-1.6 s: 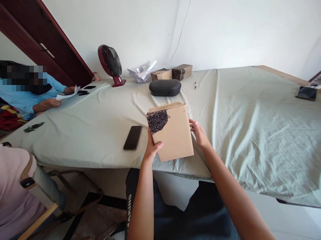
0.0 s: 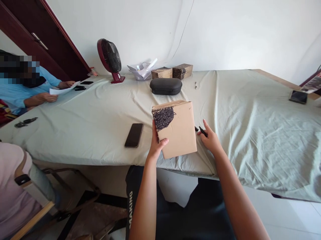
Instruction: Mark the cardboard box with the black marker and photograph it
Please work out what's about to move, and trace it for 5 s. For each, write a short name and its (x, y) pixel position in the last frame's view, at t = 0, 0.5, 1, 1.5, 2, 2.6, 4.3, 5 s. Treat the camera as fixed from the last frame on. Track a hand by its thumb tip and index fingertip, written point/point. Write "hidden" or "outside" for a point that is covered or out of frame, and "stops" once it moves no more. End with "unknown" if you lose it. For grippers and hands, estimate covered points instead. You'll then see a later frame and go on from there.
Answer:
cardboard box with black scribbled corner: (176, 129) (175, 130) (175, 129) (175, 129) (177, 128) (183, 130) (178, 131) (178, 129)
black marker: (205, 133) (207, 133) (207, 133) (207, 133) (205, 137) (228, 147) (216, 133) (209, 130)
left hand: (168, 138)/(156, 121) (168, 139)/(156, 122) (168, 140)/(156, 122) (169, 142)/(156, 123) (171, 145)/(157, 124) (178, 149)/(160, 126) (171, 149)/(157, 128) (175, 153)/(156, 130)
right hand: (202, 135)/(203, 120) (203, 134)/(208, 121) (203, 134)/(209, 121) (204, 134)/(206, 122) (203, 133)/(197, 130) (214, 131)/(213, 129) (216, 130)/(214, 129) (206, 133)/(206, 131)

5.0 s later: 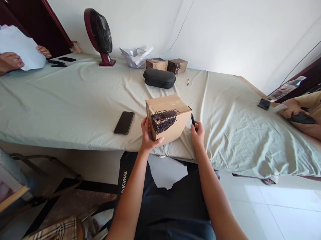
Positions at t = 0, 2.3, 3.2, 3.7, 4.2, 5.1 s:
cardboard box with black scribbled corner: (169, 119) hidden (162, 119) (162, 119) (161, 113) (162, 110)
black marker: (194, 123) (196, 132) stops
right hand: (191, 126)/(192, 124) (177, 123)/(179, 125) (180, 122)/(178, 122) (181, 121)/(174, 116) (167, 135)/(177, 109) (168, 131)/(173, 109)

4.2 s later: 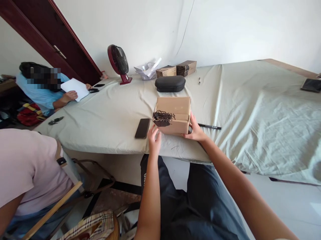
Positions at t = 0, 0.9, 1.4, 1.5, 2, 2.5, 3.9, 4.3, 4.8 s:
cardboard box with black scribbled corner: (173, 115) (173, 112) (174, 112) (174, 112) (175, 111) (174, 112) (183, 113) (181, 115) (182, 113)
black smartphone: (142, 128) (141, 130) (141, 130) (144, 130) (151, 125) (147, 129) (148, 133) stops
left hand: (162, 130)/(159, 125) (148, 130)/(136, 131) (154, 129)/(138, 126) (156, 129)/(141, 126) (163, 126)/(146, 119) (153, 130)/(142, 124) (165, 126)/(165, 113) (166, 131)/(163, 115) (177, 134)/(168, 111)
right hand: (180, 135)/(188, 109) (181, 131)/(185, 109) (182, 129)/(185, 110) (182, 129)/(185, 110) (182, 127)/(185, 109) (182, 126)/(186, 109) (199, 119)/(187, 112) (195, 120)/(185, 116) (201, 115)/(192, 117)

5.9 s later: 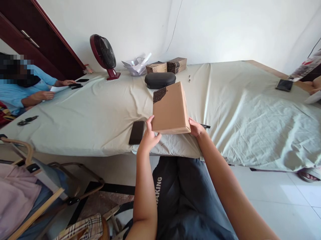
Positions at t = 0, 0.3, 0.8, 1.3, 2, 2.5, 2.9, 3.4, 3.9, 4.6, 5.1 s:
cardboard box with black scribbled corner: (171, 110) (171, 109) (173, 109) (178, 109) (189, 106) (177, 113) (184, 113) (182, 111) (180, 108) (171, 114) (172, 114)
left hand: (159, 133)/(153, 115) (165, 135)/(157, 114) (169, 130)/(159, 115) (177, 135)/(162, 111) (182, 131)/(186, 117) (169, 134)/(152, 110) (177, 140)/(150, 112) (175, 138)/(152, 112) (175, 138)/(149, 109) (166, 133)/(148, 109) (173, 133)/(154, 109)
right hand: (188, 121)/(179, 116) (187, 123)/(178, 114) (188, 122)/(181, 117) (192, 120)/(186, 118) (199, 110)/(187, 111) (194, 120)/(183, 116) (189, 119)/(185, 119) (187, 121)/(180, 117) (189, 121)/(180, 117) (184, 124)/(176, 122) (186, 119)/(176, 119)

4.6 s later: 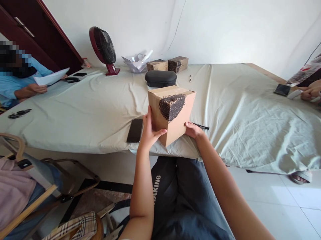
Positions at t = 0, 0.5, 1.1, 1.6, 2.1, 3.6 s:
cardboard box with black scribbled corner: (172, 113) (173, 113) (174, 111) (167, 109) (162, 114) (171, 115)
black marker: (201, 126) (201, 126) (201, 126) (201, 126) (201, 126) (191, 114)
left hand: (166, 132)/(148, 106) (173, 132)/(155, 107) (159, 123)/(160, 110) (164, 128)/(147, 110) (156, 126)/(149, 114) (162, 133)/(152, 117)
right hand: (184, 124)/(176, 121) (186, 119)/(176, 118) (187, 116)/(177, 119) (188, 115)/(184, 116) (180, 121)/(175, 119) (194, 111)/(192, 110)

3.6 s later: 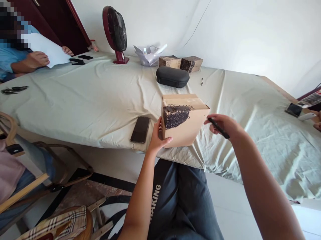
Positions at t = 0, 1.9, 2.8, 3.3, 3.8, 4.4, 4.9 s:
cardboard box with black scribbled corner: (183, 120) hidden (179, 114) (178, 114) (176, 114) (174, 113) (171, 114)
black marker: (218, 128) (203, 71) (209, 89) (216, 84) (216, 86) (214, 89) (204, 95)
right hand: (210, 120)/(206, 118) (186, 87)/(190, 98) (198, 91)/(201, 103) (194, 95)/(199, 97) (192, 99)/(196, 101) (189, 105)/(196, 104) (179, 109)/(186, 107)

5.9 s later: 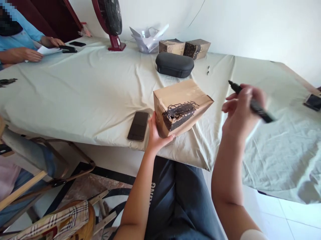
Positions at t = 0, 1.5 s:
cardboard box with black scribbled corner: (181, 108) (169, 106)
black marker: (251, 102) (196, 130)
left hand: (175, 136)/(154, 112) (168, 127)/(150, 109)
right hand: (241, 90)/(238, 93) (196, 132)/(195, 125)

